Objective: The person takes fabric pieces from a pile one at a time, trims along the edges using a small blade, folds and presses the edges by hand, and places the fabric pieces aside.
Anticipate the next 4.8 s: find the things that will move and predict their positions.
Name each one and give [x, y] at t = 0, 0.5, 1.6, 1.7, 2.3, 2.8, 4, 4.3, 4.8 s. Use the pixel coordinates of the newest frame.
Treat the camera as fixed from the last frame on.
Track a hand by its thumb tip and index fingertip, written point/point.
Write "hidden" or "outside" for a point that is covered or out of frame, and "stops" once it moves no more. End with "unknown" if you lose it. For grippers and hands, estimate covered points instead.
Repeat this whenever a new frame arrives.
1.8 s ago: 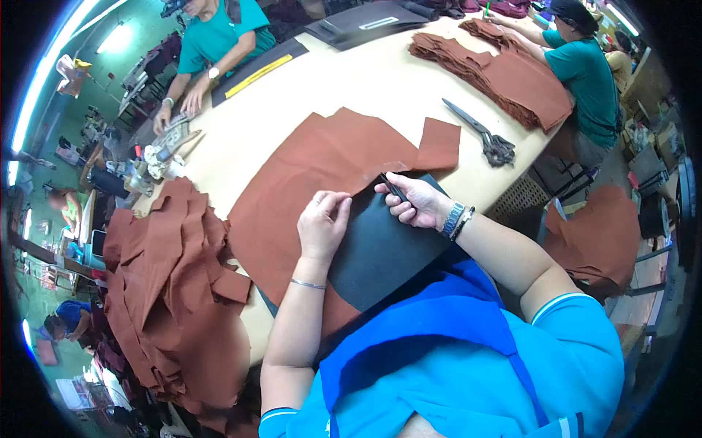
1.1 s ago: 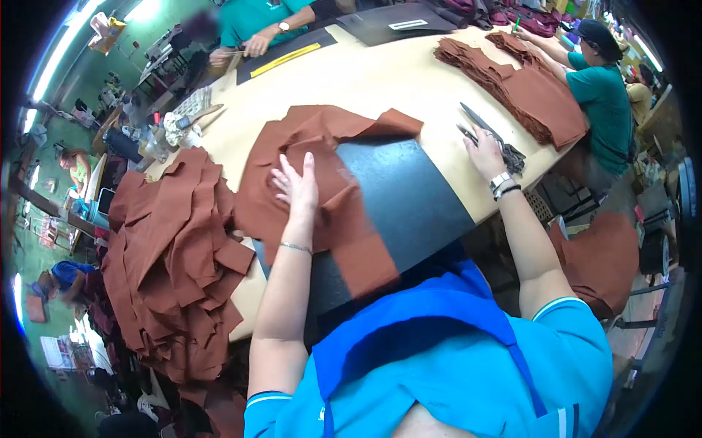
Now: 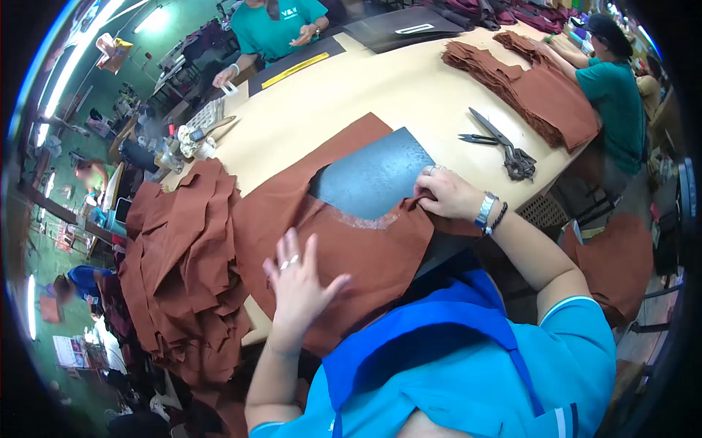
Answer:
brown U-shaped fabric piece: [340, 263] [348, 268] [356, 266] [356, 265] [355, 268] [350, 270] [341, 272] [353, 271] [368, 223]
left hand: [347, 277]/[310, 237] [366, 236]/[341, 189] [386, 219]/[370, 210] [386, 218]/[371, 209] [366, 220]/[371, 215] [355, 225]/[359, 221] [321, 229]/[327, 222] [318, 237]/[313, 229] [381, 265]/[370, 237]
right hand: [424, 198]/[421, 190] [457, 165]/[448, 144] [400, 187]/[380, 183] [397, 190]/[381, 187] [400, 201]/[388, 198] [381, 228]/[377, 206] [359, 247]/[353, 218] [401, 231]/[404, 220] [380, 200]/[384, 167]

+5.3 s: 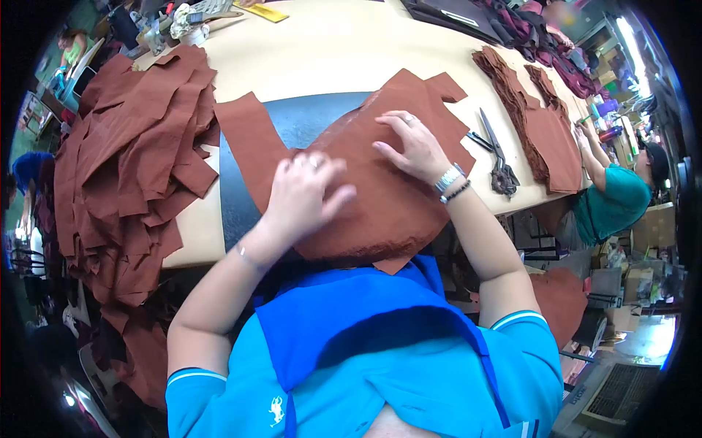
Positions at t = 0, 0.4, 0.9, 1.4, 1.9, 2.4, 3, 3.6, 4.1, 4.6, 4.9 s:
brown U-shaped fabric piece: [367, 186] [361, 187] [358, 193] [346, 189] [346, 197] [346, 205] [349, 209] [348, 212] [349, 209] [338, 194] [329, 200]
left hand: [348, 191]/[338, 167] [329, 144]/[329, 136] [321, 150]/[322, 147] [303, 138]/[293, 119] [307, 161]/[302, 158] [294, 166]/[293, 157] [280, 166]/[286, 162] [268, 167]/[267, 166] [268, 169]/[271, 163] [287, 239]/[261, 230] [276, 219]/[262, 208]
right hand: [379, 147]/[381, 121] [361, 132]/[360, 107] [353, 168]/[346, 124] [343, 161]/[344, 123] [335, 174]/[329, 136] [322, 184]/[324, 147] [314, 193]/[313, 152] [310, 200]/[303, 157] [309, 205]/[306, 161] [323, 196]/[331, 144] [305, 187]/[318, 144]

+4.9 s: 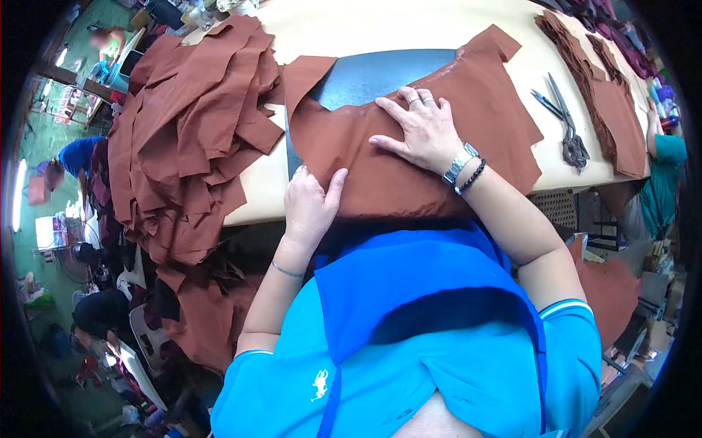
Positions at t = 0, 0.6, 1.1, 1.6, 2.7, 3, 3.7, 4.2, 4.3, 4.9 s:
brown U-shaped fabric piece: [400, 153] [168, 251] [142, 365] [189, 325] hidden hidden hidden hidden hidden hidden
brown U-shaped fabric piece: hidden hidden hidden hidden [393, 93] [397, 89] [411, 96] [424, 101] [424, 99] [464, 147]
brown fabric piece: hidden hidden hidden hidden [291, 97] [305, 83] [312, 69] [154, 94] [171, 77] [171, 84]
left hand: [345, 173]/[329, 163] [106, 339]/[104, 323] [121, 298]/[125, 312] [158, 243]/[143, 245] [399, 171]/[391, 132] [330, 79]/[311, 43] [310, 71]/[309, 61] [100, 121]/[87, 108] [185, 95]/[167, 64] [238, 83]/[251, 92]
right hand: [375, 141]/[387, 99] [401, 104]/[399, 83] [401, 108]/[398, 87] [402, 111]/[402, 88] [424, 91]/[430, 63] [445, 72]/[445, 57] [482, 54]/[479, 54] [501, 53]/[493, 51] [494, 48]/[482, 45] [608, 113]/[586, 89]

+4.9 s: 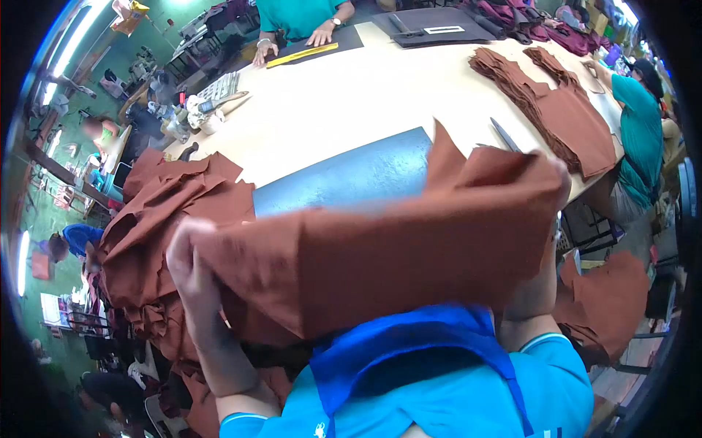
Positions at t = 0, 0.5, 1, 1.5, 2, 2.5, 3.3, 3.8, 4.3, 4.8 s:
small black thread snips: [496, 151] [496, 151] [492, 153] [420, 183] [339, 214] [339, 215] [342, 214] [339, 214] [374, 195] [404, 200]
brown U-shaped fabric piece: [378, 257] [331, 147] [343, 153] [345, 150] [337, 153] [336, 151] [335, 152] [337, 152] [329, 179] [329, 165]
left hand: [207, 237]/[219, 237] [296, 220]/[279, 215] [306, 223]/[320, 216] [306, 225]/[309, 214] [298, 219]/[301, 211] [297, 220]/[298, 212] [297, 219]/[298, 213] [298, 221]/[296, 211] [249, 279]/[217, 265] [358, 199]/[355, 198]
right hand: [539, 146]/[511, 135] [417, 187]/[420, 159] [490, 152]/[492, 142] [410, 161]/[395, 163] [336, 204]/[327, 223] [335, 202]/[325, 222] [340, 204]/[332, 222] [335, 202]/[325, 219] [368, 202]/[376, 187] [406, 186]/[392, 198]

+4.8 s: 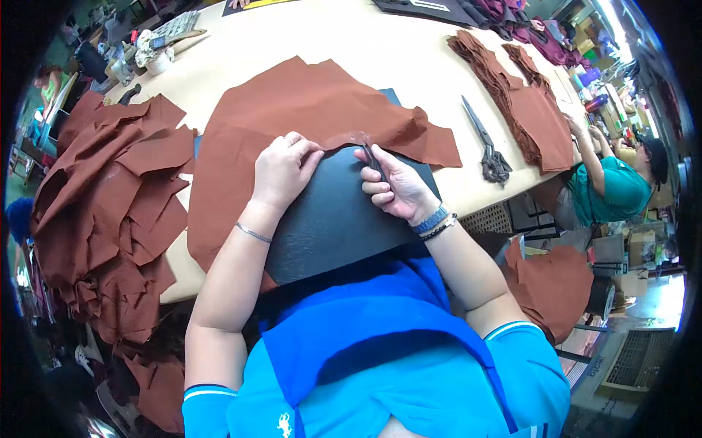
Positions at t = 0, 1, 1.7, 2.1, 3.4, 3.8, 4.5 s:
small black thread snips: [373, 160] [359, 155] [365, 155] [455, 111] [464, 115] stops
brown U-shaped fabric piece: [291, 112] [276, 114] [279, 109] [270, 118] [297, 221] [298, 220] [292, 218]
left hand: [319, 154]/[314, 152] [313, 148]/[309, 146] [311, 148]/[309, 141] [280, 183]/[280, 142] [362, 193]/[346, 169] [344, 176]/[344, 167] [308, 171]/[324, 168]
right hand: [375, 146]/[358, 156] [359, 139]/[343, 152] [367, 136]/[350, 152] [453, 108]/[457, 106] [385, 140]/[369, 128] [371, 166]/[364, 164] [362, 182]/[354, 170]

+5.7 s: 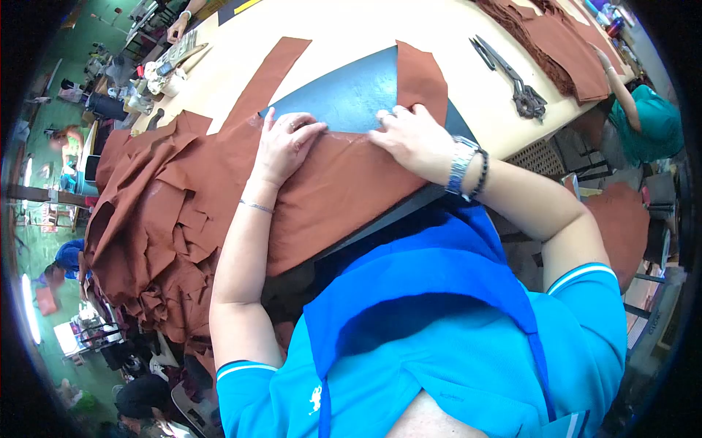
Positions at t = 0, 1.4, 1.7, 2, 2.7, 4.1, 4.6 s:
brown U-shaped fabric piece: [324, 186] [383, 188] [383, 190] [378, 197] [359, 211] [354, 207] [346, 202]
left hand: [311, 133]/[318, 124] [343, 158]/[344, 150] [344, 159]/[345, 150] [343, 162]/[342, 153] [312, 195]/[314, 188] [287, 203]/[296, 198] [295, 233]/[254, 213]
right hand: [390, 145]/[381, 136] [378, 136]/[366, 114] [375, 166]/[365, 116] [360, 171]/[349, 138] [349, 209]/[334, 171] [339, 227]/[310, 190] [358, 210]/[338, 157]

